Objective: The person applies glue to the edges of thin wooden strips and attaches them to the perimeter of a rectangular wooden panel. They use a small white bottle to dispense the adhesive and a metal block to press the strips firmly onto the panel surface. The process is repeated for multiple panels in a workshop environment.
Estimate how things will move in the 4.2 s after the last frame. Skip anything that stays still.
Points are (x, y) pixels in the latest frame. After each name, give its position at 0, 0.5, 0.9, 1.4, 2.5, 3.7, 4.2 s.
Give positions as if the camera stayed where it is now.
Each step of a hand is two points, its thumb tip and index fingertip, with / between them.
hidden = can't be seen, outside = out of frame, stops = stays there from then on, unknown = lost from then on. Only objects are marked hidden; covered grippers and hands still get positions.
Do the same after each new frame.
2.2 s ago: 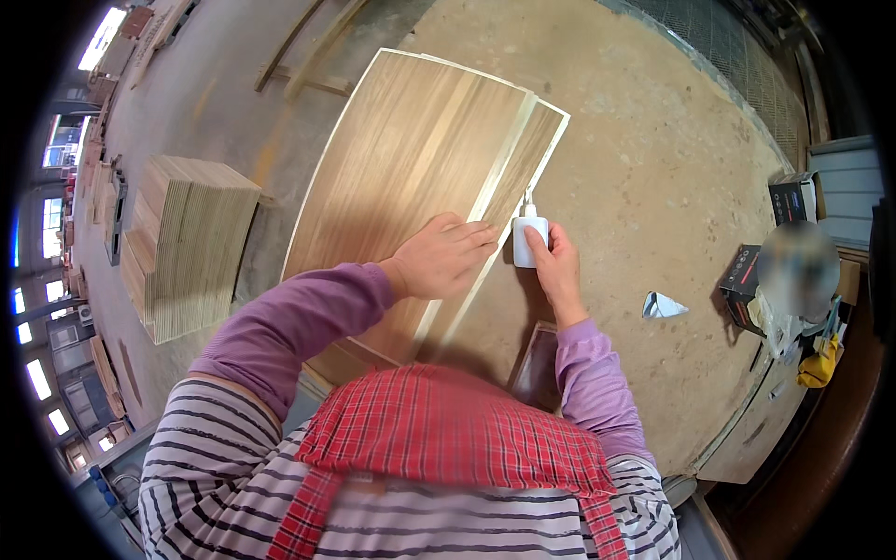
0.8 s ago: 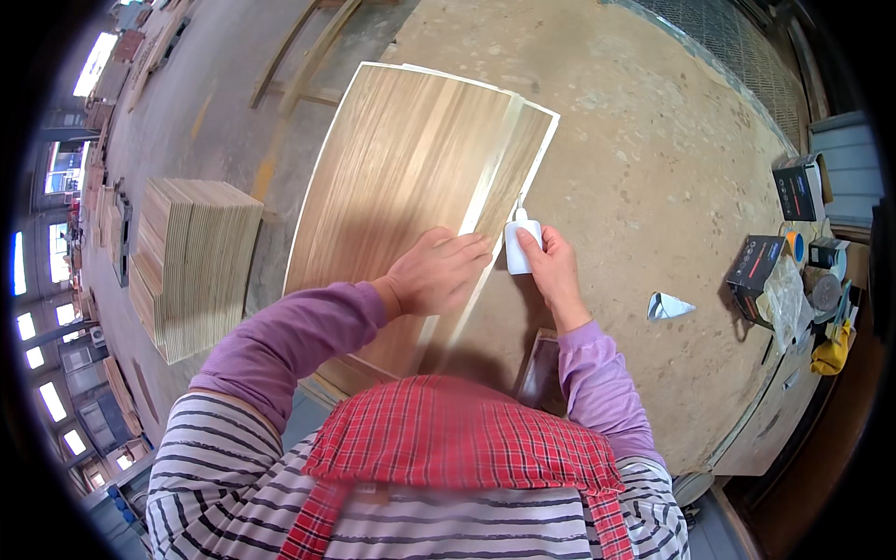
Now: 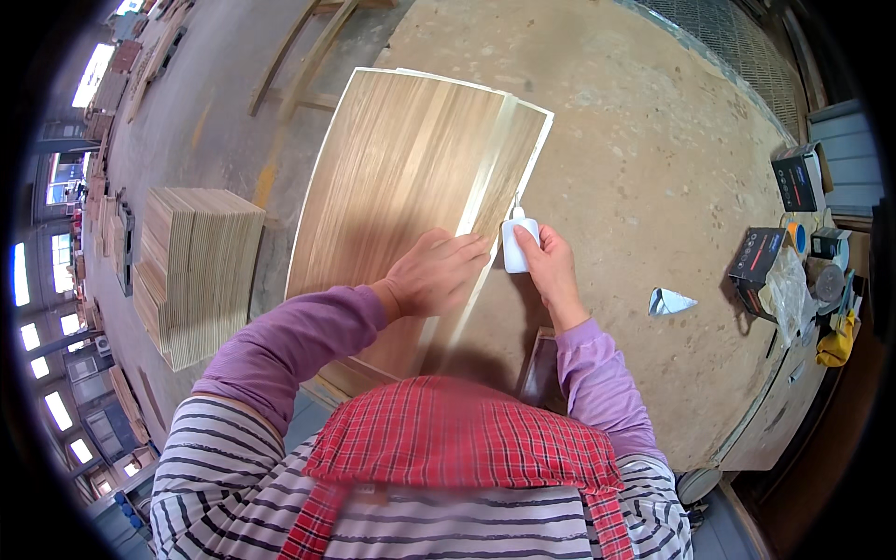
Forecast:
small white glue bottle: (519, 244) (525, 271) (450, 236) (400, 206) (451, 208) (454, 207) (445, 216)
left hand: (464, 282)/(486, 258) (506, 309)/(517, 262) (477, 248)/(481, 234) (413, 199)/(412, 188) (452, 211)/(446, 193) (457, 211)/(450, 190) (452, 218)/(442, 194)
right hand: (519, 228)/(516, 235) (529, 271)/(524, 256) (684, 306)/(683, 298) (798, 304)/(795, 303) (755, 223)/(755, 225) (748, 214)/(751, 216) (755, 247)/(760, 248)

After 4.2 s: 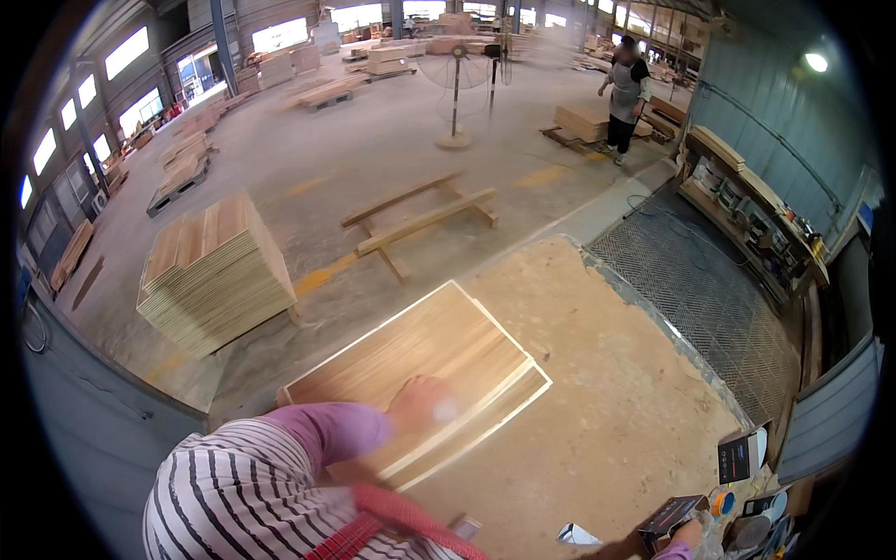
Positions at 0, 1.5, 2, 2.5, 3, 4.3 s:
small white glue bottle: (444, 412) (425, 397) (428, 397) (429, 399) (427, 398) (434, 405)
clear plastic bag: (711, 536) (702, 532) (699, 533) (699, 526) (711, 538) (690, 534)
left hand: (448, 416)/(452, 396) (428, 397)/(439, 387) (428, 398)/(440, 387) (432, 396)/(441, 389) (432, 397)/(441, 389) (435, 406)/(445, 393)
right hand: (684, 514)/(688, 516) (715, 514)/(705, 519) (690, 536)/(689, 554) (647, 481)/(657, 481) (720, 557)/(724, 553) (682, 532)/(683, 534)

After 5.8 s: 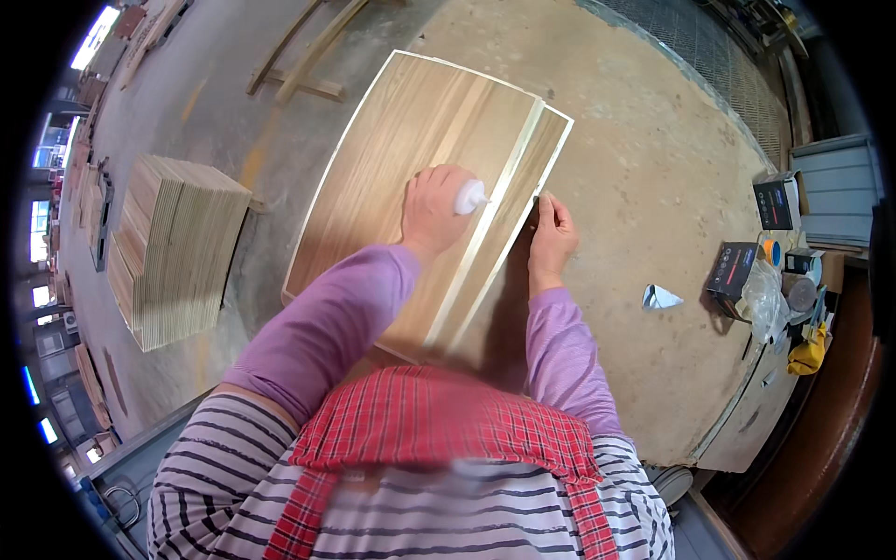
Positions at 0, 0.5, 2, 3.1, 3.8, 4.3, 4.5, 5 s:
small white glue bottle: (469, 197) (466, 200) (452, 202) (497, 255) (524, 238) stops
left hand: (469, 199)/(472, 180) (472, 197)/(471, 184) (473, 200)/(472, 188) (509, 271)/(516, 254) (472, 203)/(474, 176) stops
right hand: (547, 198)/(543, 195) (541, 193)/(543, 188) (541, 229)/(553, 198) (492, 268)/(505, 226) (528, 222)/(522, 228) (529, 216)/(518, 221) stops

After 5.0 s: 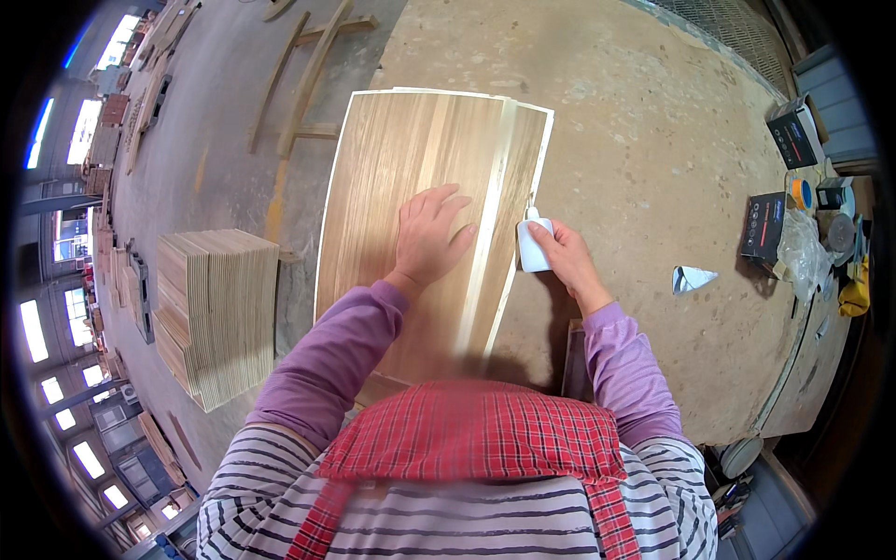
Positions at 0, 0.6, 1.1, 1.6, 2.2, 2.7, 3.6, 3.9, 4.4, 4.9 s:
small white glue bottle: (533, 244) (502, 286) (389, 193) (400, 204) (405, 205) (409, 205) (448, 205) (450, 199) (439, 202) (439, 205)
clear plastic bag: (802, 252) (802, 252) (802, 252) (795, 246) (782, 238) (796, 247) hidden hidden (802, 258) (802, 258)
left hand: (469, 227)/(465, 201) (514, 298)/(518, 253) (411, 196)/(411, 178) (418, 200)/(418, 194) (420, 203)/(420, 196) (424, 201)/(426, 196) (456, 206)/(451, 195) (457, 204)/(452, 191) (447, 199)/(443, 192) (449, 202)/(444, 194)
right hand: (533, 224)/(525, 232) (517, 281)/(511, 279) (721, 292)/(722, 298) (811, 264)/(799, 283) (708, 229)/(711, 229) (777, 262)/(783, 257) (761, 217)/(759, 213) (765, 220)/(763, 215) (658, 226)/(659, 216) (542, 205)/(542, 201)

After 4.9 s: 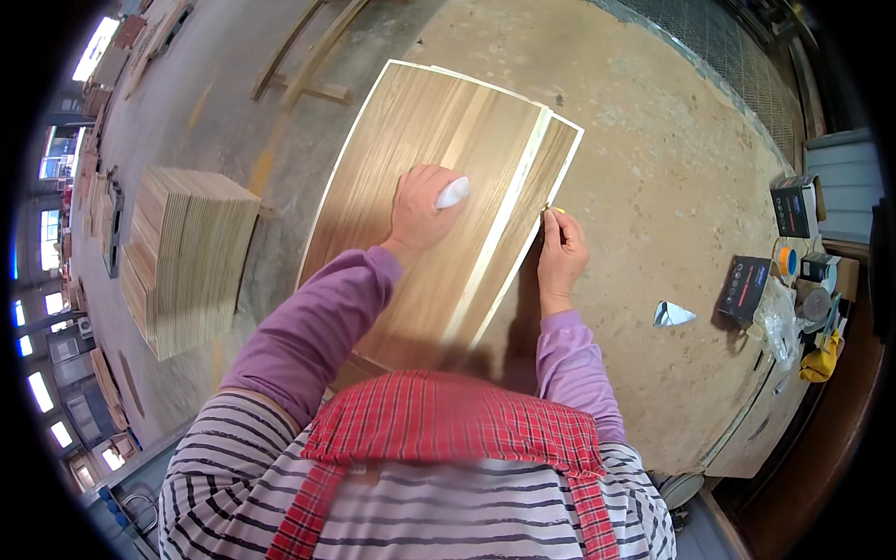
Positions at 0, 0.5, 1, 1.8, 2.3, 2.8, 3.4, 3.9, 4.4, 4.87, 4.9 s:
small white glue bottle: (452, 193) (450, 195) (450, 194) (446, 195) (444, 196) (443, 196) (464, 239) (551, 257) (541, 255) stops
left hand: (463, 193)/(461, 183) (461, 193)/(461, 185) (459, 193)/(460, 186) (459, 195)/(460, 186) (458, 195)/(460, 188) (458, 195)/(460, 188) (486, 251)/(493, 238) (477, 201)/(482, 174) stops
right hand: (551, 216)/(551, 212) (547, 213)/(551, 205) (528, 229)/(556, 206) (537, 217)/(552, 206) (541, 214)/(553, 202) (551, 207)/(553, 202) (538, 255)/(544, 232) (551, 246)/(548, 244) (541, 240)/(542, 246) stops

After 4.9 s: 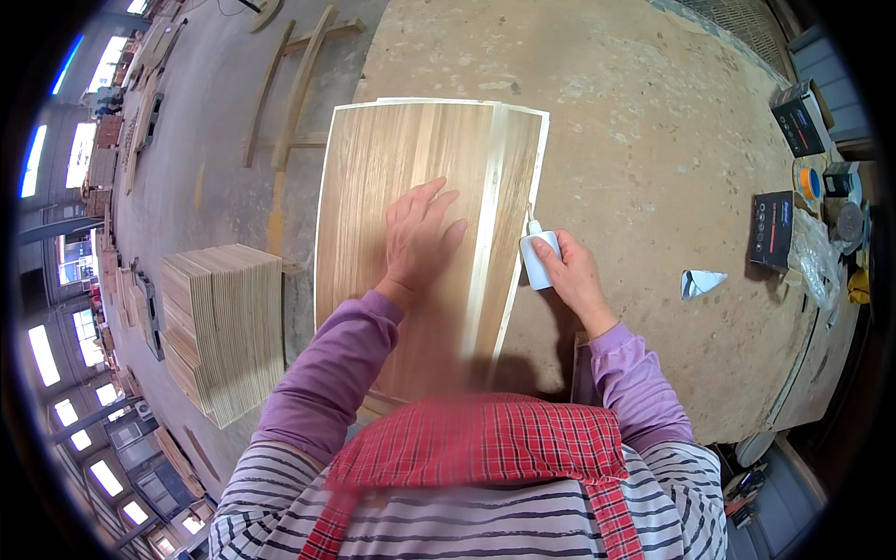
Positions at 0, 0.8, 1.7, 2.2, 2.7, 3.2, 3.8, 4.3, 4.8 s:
small white glue bottle: (539, 258) (540, 259) (805, 344) (809, 186) stops
folded pale blue sandpaper: (700, 283) (700, 283) (700, 283) (700, 283) (700, 283) (678, 265) (509, 314) (516, 280) (524, 247)
left hand: (460, 224)/(453, 195) (457, 224)/(453, 194) (434, 234)/(427, 196) (413, 259)/(415, 214) (428, 253)/(435, 211) (447, 244)/(459, 209) (474, 252)/(475, 212) (467, 272)/(469, 226) (462, 274)/(464, 228)
right hand: (536, 241)/(541, 245) (539, 243)/(539, 245) (805, 342)/(806, 337) (815, 190)/(817, 190) (780, 245)/(774, 251) (668, 236)/(680, 234) (527, 300)/(532, 301) (523, 278)/(529, 283) (530, 239)/(535, 246)

